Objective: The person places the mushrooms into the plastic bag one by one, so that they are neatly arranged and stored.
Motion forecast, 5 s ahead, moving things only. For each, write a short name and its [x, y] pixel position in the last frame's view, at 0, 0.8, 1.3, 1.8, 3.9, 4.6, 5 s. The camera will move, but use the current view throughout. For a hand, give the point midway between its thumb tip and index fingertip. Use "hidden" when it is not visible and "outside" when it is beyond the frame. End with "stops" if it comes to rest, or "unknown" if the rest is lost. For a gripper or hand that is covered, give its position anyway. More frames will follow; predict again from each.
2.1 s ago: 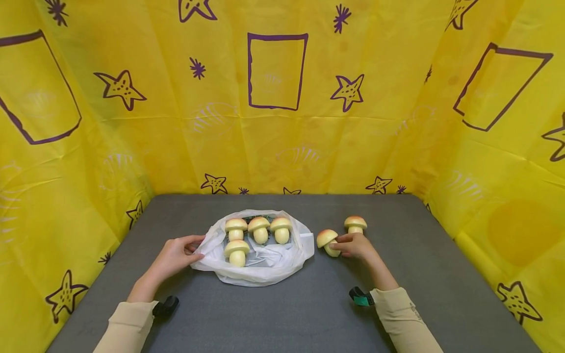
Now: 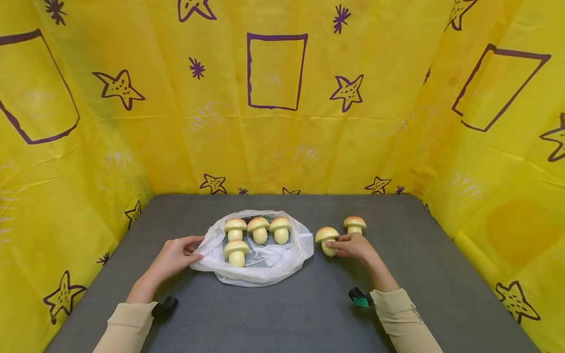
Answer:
cream mushroom with orange cap: [328, 240] [329, 235] [324, 232] [318, 229] [277, 235] [265, 239] [263, 243]
right hand: [328, 248] [328, 243] [323, 239] [316, 235] [275, 243] [264, 247] [262, 250]

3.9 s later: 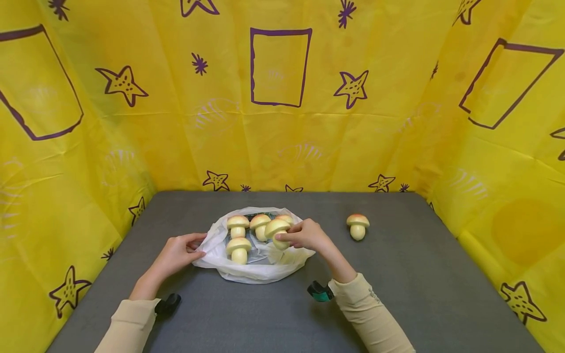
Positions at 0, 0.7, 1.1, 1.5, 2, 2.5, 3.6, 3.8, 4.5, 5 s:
cream mushroom with orange cap: [279, 233] [267, 237] [266, 241] [265, 245] [264, 248] stops
right hand: [278, 241] [266, 245] [264, 248] [264, 253] [263, 257] [265, 260] [262, 264] stops

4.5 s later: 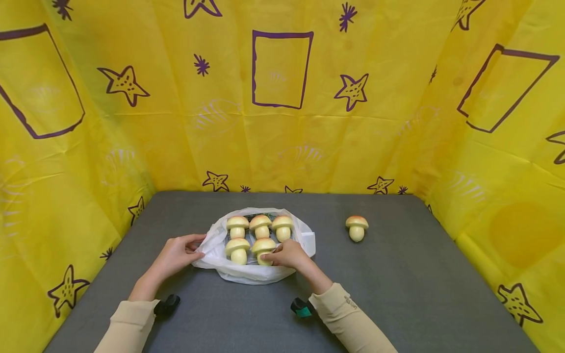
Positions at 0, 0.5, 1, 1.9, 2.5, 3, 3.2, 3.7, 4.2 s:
right hand: [264, 264] [262, 265] [262, 263] [294, 238] [322, 230] [343, 227] [349, 229] [359, 231] [359, 232]

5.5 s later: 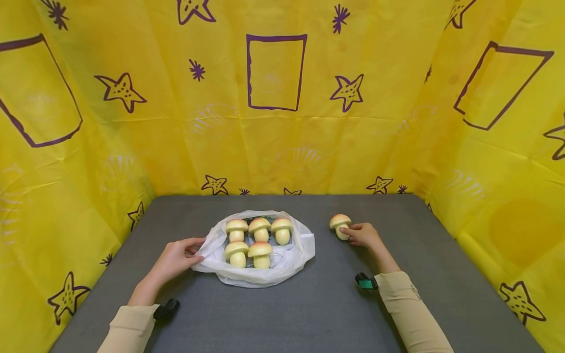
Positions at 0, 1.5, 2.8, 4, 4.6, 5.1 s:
cream mushroom with orange cap: [341, 227] [336, 225] [313, 233] [288, 244] [285, 250] hidden
right hand: [343, 231] [338, 232] [314, 240] [289, 252] [285, 256] unknown

